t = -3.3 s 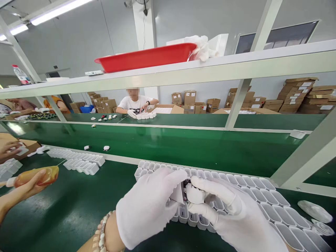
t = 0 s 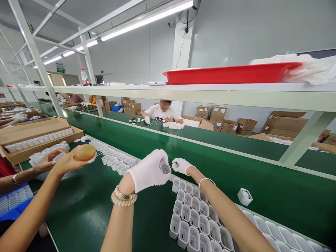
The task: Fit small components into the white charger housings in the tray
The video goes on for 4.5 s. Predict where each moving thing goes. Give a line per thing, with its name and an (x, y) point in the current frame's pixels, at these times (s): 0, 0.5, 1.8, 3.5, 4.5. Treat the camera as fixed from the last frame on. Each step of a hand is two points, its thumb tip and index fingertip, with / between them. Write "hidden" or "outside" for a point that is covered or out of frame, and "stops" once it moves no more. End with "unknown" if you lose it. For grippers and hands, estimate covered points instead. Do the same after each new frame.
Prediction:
white charger housing: (165, 167) (218, 194) (259, 228) (245, 198) hidden
small white-capped circuit board: (175, 166) (259, 203) (326, 250) hidden hidden
small white-capped circuit board: (172, 168) (172, 168) (172, 168) (172, 168) (252, 200)
left hand: (166, 176)/(166, 170) (202, 201)/(227, 179) (225, 220)/(267, 208) (176, 190)/(184, 173) (210, 197)/(212, 186)
right hand: (171, 168)/(171, 165) (238, 213)/(232, 186) (257, 247)/(254, 221) (241, 194)/(243, 183) (224, 181)/(224, 180)

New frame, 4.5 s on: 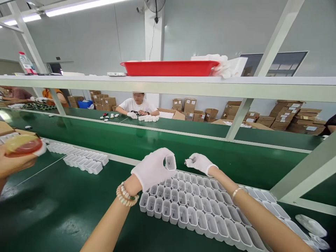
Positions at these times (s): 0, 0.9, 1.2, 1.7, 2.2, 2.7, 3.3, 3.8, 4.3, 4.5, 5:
white charger housing: (170, 162) (188, 190) (190, 190) (193, 190) (193, 188) (191, 187) (204, 195) (208, 203) (203, 199) (202, 192) (199, 199)
small white-capped circuit board: (188, 162) (208, 193) (209, 193) (206, 190) (197, 188) (193, 186) (200, 195) (203, 202) (201, 198) (198, 191) hidden
left hand: (170, 171)/(172, 162) (187, 197)/(196, 180) (183, 194)/(196, 183) (196, 198)/(199, 181) (199, 192)/(201, 178) (191, 189)/(197, 178) (220, 211)/(207, 184) (209, 218)/(209, 197) (220, 220)/(208, 188) (214, 207)/(202, 180) (212, 231)/(198, 186)
right hand: (185, 158)/(187, 157) (209, 200)/(207, 183) (210, 198)/(206, 186) (207, 201)/(208, 188) (196, 211)/(198, 202) (196, 210)/(200, 208) (200, 201)/(201, 162) (202, 213)/(190, 176) (226, 197)/(199, 165) (201, 206)/(199, 169) (203, 196)/(203, 212)

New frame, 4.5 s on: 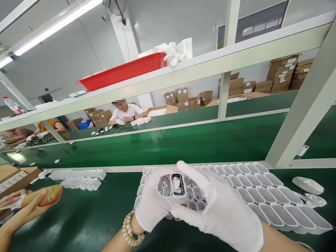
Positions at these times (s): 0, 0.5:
white charger housing: (177, 185) (177, 193)
left hand: (190, 197)/(178, 173) (194, 221)/(180, 179)
right hand: (174, 200)/(175, 164) (175, 190)/(178, 205)

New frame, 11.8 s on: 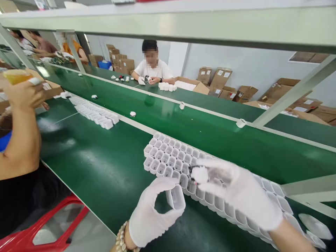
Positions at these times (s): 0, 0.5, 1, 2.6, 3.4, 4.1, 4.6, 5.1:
white charger housing: (176, 198) (182, 210) (183, 207) (180, 206) (193, 155) hidden hidden (235, 151)
white charger housing: (148, 150) (148, 150) (148, 150) (148, 150) (148, 150) (149, 152) (139, 152) (180, 192)
small white-capped circuit board: (199, 174) (203, 210) (199, 209) (188, 204) hidden hidden hidden hidden
small white-capped circuit board: (133, 113) (133, 113) (133, 113) (133, 113) (133, 113) (183, 134) (188, 150) (198, 190)
left hand: (176, 205)/(175, 186) (185, 214)/(189, 200) (188, 216)/(194, 201) (184, 219)/(184, 199) (147, 172)/(152, 159) (142, 160)/(149, 155) (141, 155)/(140, 161) (178, 196)/(183, 181)
right hand: (194, 182)/(193, 163) (200, 219)/(191, 200) (196, 217)/(189, 207) (181, 232)/(178, 210) (191, 152)/(194, 142) (182, 137)/(181, 133) unknown

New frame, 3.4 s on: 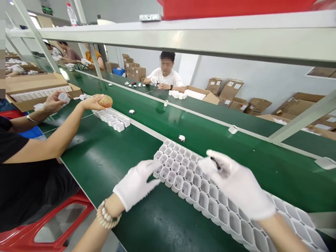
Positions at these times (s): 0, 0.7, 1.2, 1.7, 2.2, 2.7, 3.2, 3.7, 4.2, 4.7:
white charger housing: (208, 167) hidden hidden (259, 167) stops
white charger housing: (158, 155) (158, 158) (149, 157) (192, 206) (191, 206) (190, 206) (189, 209) (188, 206) (189, 206) (200, 222)
small white-capped circuit board: (182, 138) (193, 143) (199, 158) (221, 207) (209, 208) (208, 208) (204, 209) (196, 208) (192, 206) (209, 221)
left hand: (156, 178)/(162, 165) (150, 166)/(157, 162) (151, 161)/(149, 167) (190, 209)/(196, 194) (192, 212)/(201, 193) (190, 213)/(204, 198) (190, 216)/(203, 204) (192, 216)/(196, 195) (190, 217)/(192, 201) (196, 233)/(200, 209)
right hand: (205, 163)/(207, 152) (191, 145)/(190, 142) unknown

